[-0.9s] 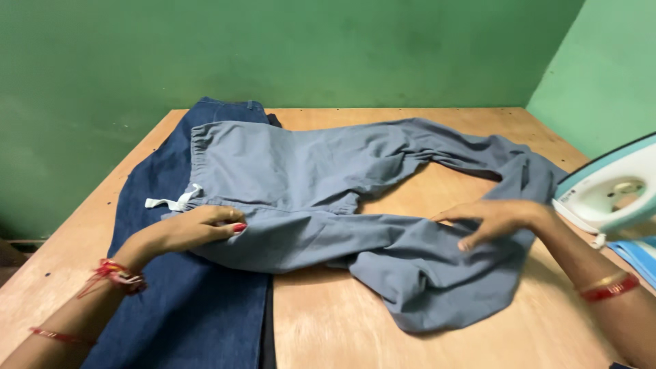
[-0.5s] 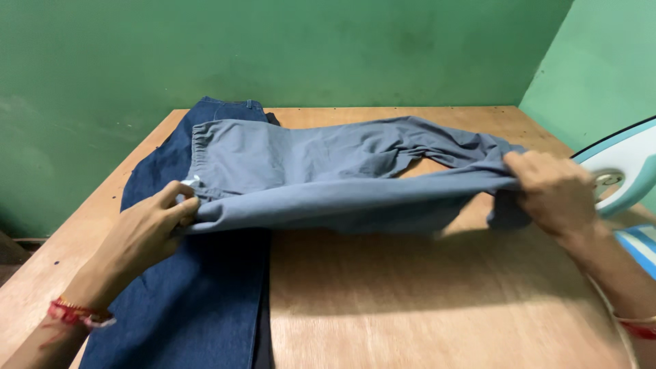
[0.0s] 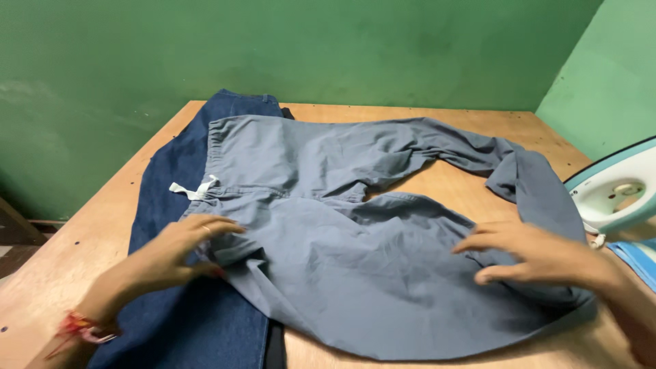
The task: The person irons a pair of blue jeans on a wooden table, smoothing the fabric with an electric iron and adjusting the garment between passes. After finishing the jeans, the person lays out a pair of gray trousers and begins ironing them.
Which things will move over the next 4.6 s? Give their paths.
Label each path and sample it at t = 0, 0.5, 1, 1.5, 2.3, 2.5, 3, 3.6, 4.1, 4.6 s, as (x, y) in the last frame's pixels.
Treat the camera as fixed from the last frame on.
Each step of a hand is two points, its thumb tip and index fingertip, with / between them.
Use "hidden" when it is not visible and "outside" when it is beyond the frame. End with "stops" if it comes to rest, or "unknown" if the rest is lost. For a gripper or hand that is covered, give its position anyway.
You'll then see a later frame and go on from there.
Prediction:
left hand: (218, 274)/(239, 232) (118, 283)/(138, 284) (263, 211)/(274, 189) unknown
right hand: (480, 283)/(458, 250) outside/(332, 365) (399, 226)/(377, 201) (430, 185)/(419, 171) (442, 160)/(450, 159) (481, 168)/(486, 155) (489, 172)/(488, 153) (539, 142)/(539, 141) (423, 150)/(421, 139) (441, 149)/(448, 138)

